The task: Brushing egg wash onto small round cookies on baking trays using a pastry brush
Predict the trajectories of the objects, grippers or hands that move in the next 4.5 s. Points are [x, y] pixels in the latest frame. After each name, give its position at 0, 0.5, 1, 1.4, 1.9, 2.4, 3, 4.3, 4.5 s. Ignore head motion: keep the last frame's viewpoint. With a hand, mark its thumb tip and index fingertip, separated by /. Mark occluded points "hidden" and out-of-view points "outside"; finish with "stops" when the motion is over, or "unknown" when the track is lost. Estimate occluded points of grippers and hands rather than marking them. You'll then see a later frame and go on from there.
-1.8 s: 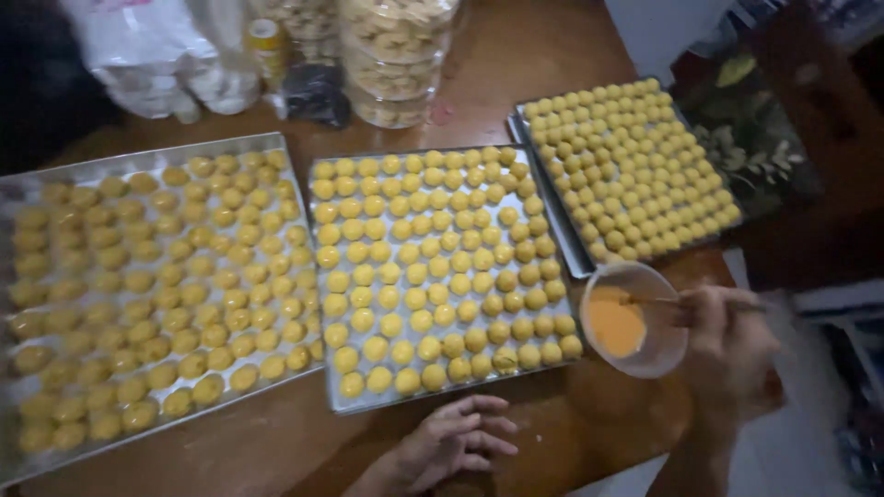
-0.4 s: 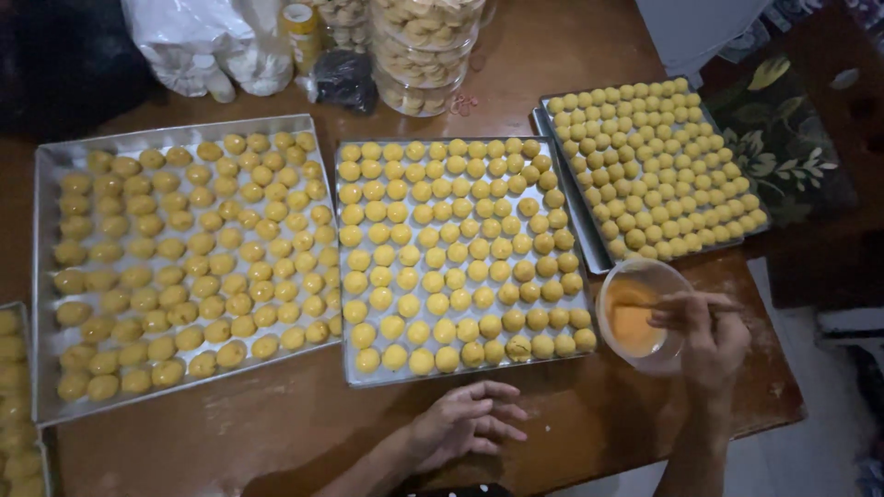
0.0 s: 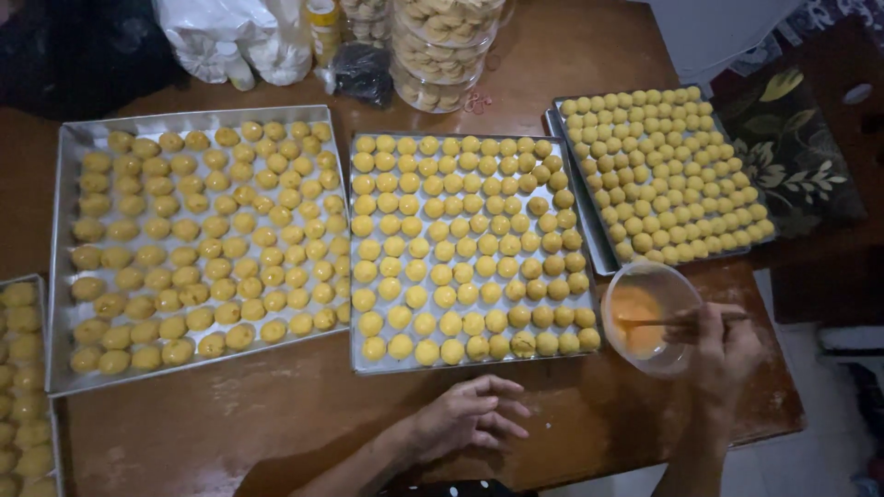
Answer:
thin wooden pastry brush: [681, 320] [687, 313] [698, 345] [737, 365] [578, 264] [465, 224] [464, 218] [418, 254] [416, 267]
right hand: [708, 304]/[691, 313] [711, 302]/[684, 311] [729, 341]/[701, 342] [795, 376]/[758, 368] [635, 258]/[613, 266] [490, 205]/[468, 214] [484, 200]/[466, 211] [425, 244]/[407, 249] [426, 260]/[404, 265]

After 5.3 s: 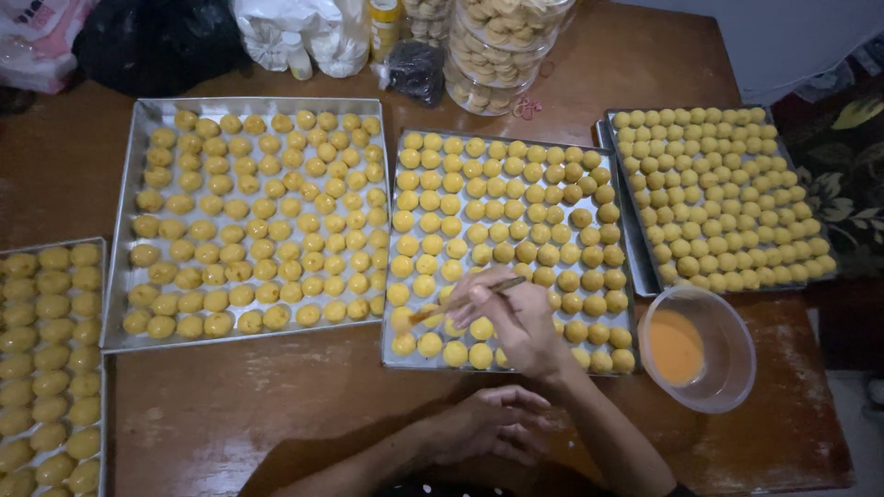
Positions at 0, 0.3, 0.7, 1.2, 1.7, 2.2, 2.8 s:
thin wooden pastry brush: [467, 298] [460, 299] [483, 303] [493, 312] [489, 328] [492, 332] [528, 314]
right hand: [474, 293]/[456, 299] [471, 300]/[450, 297] [493, 300]/[472, 306] [505, 308]/[487, 311] [502, 316]/[481, 327] [506, 321]/[486, 328] [546, 305]/[513, 331]

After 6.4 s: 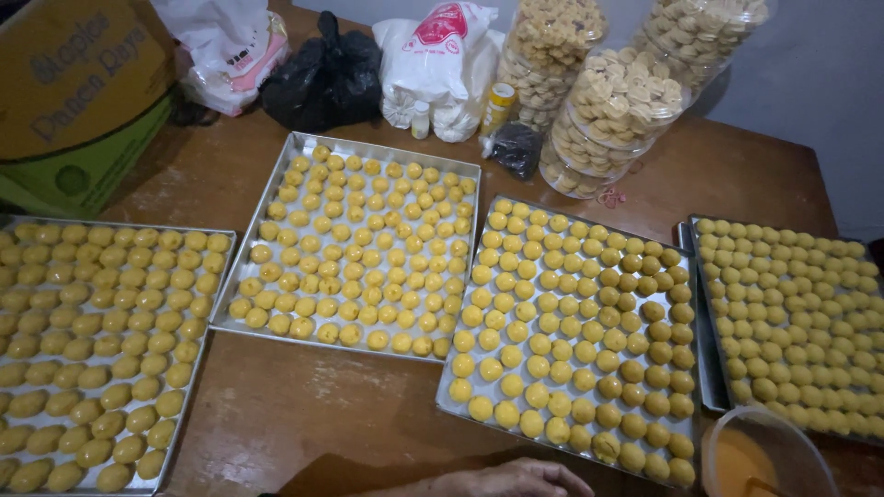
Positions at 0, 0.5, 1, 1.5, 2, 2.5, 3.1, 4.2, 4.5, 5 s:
thin wooden pastry brush: hidden hidden outside outside outside outside outside outside outside [788, 492]

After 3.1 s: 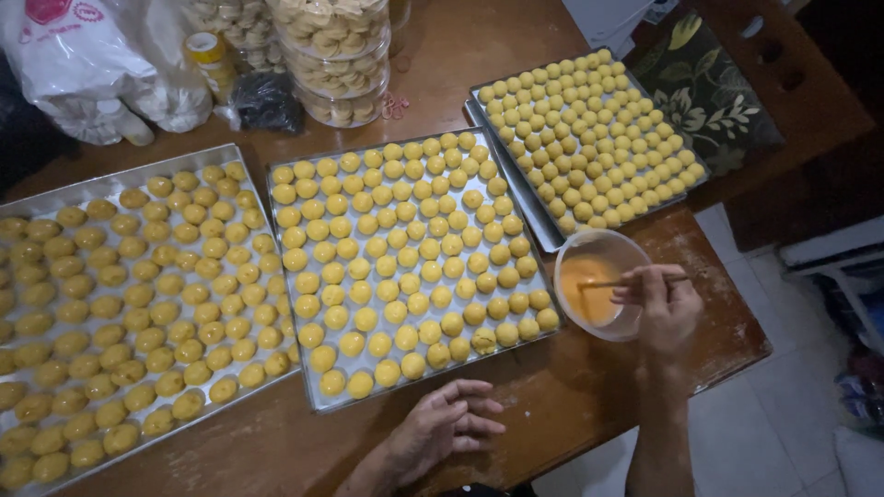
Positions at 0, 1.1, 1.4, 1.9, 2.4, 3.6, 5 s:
thin wooden pastry brush: [635, 282] [683, 311] [693, 315] [616, 289] [480, 283] [660, 289] [510, 297]
left hand: [468, 407]/[488, 392] [468, 405]/[490, 390] [470, 408]/[490, 389] [470, 407]/[490, 390] [470, 409]/[491, 389] [466, 404]/[486, 390] [477, 427]/[492, 403]
right hand: [650, 266]/[638, 273] [717, 305]/[685, 304] [739, 310]/[706, 315] [666, 278]/[640, 283] [510, 267]/[495, 274] [680, 302]/[671, 295] [528, 290]/[515, 294]

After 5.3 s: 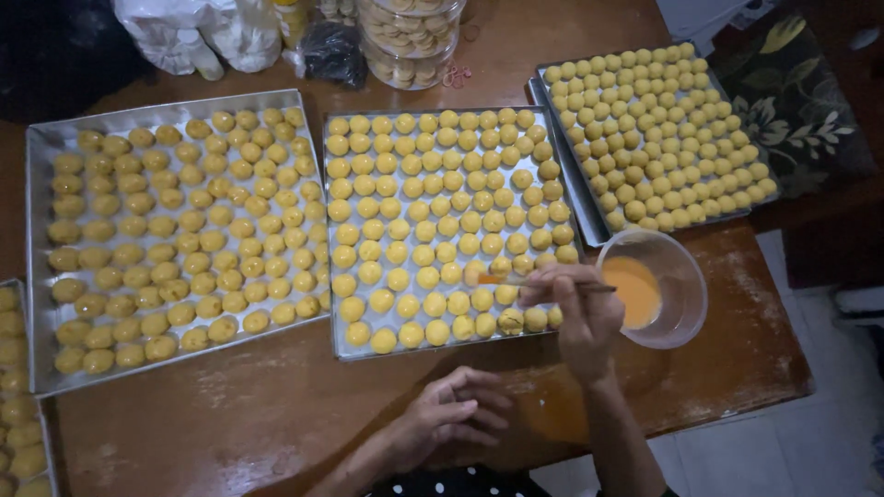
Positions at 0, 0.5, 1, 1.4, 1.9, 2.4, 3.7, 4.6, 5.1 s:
thin wooden pastry brush: [546, 283] [563, 306] [549, 324] [501, 331] [495, 313] [444, 327] [657, 252] [682, 291] [674, 283]
left hand: [479, 408]/[498, 386] [459, 392]/[474, 349] [460, 389]/[476, 350] [461, 385]/[477, 348] [467, 389]/[484, 364] [471, 392]/[486, 371] [473, 384]/[491, 365] [459, 381]/[472, 355] [459, 379]/[479, 359]
right hand: [564, 279]/[544, 281] [580, 305]/[565, 306] [561, 323]/[547, 328] [519, 330]/[499, 333] [505, 312]/[483, 329] [455, 321]/[436, 327] [685, 204]/[682, 221] [696, 288]/[707, 282] [700, 277]/[683, 276]

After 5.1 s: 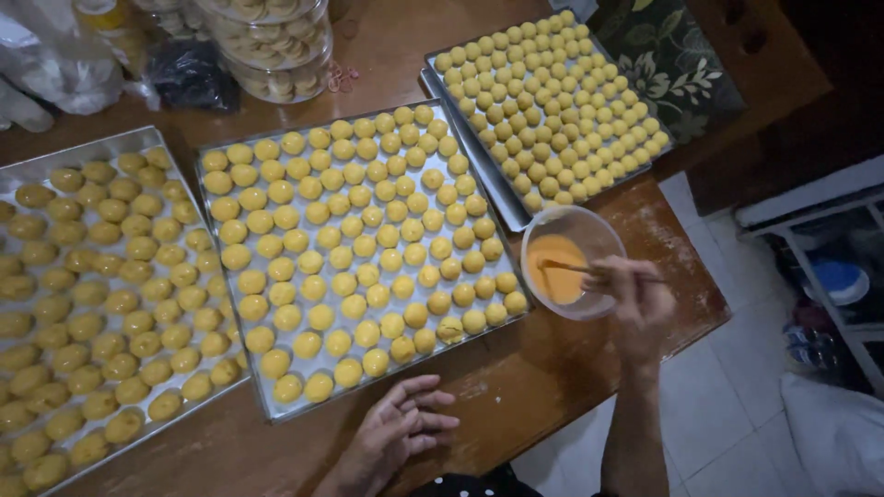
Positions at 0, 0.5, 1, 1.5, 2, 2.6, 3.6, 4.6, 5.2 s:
thin wooden pastry brush: [605, 272] [617, 270] [603, 273] [612, 266] [610, 275] [649, 280] [659, 294] [486, 227] [442, 206]
left hand: [417, 412]/[435, 382] [427, 412]/[444, 385] [428, 416]/[443, 386] [426, 417]/[442, 387] [428, 412]/[443, 386] [426, 415]/[442, 386] [434, 430]/[450, 397] [427, 416]/[437, 381] [425, 412]/[439, 382]
right hand: [626, 264]/[612, 264] [622, 263]/[612, 268] [615, 260]/[603, 268] [617, 256]/[608, 260] [621, 259]/[609, 269] [691, 274]/[667, 276] [652, 297]/[642, 289] [523, 211]/[496, 222] [458, 192]/[438, 201]

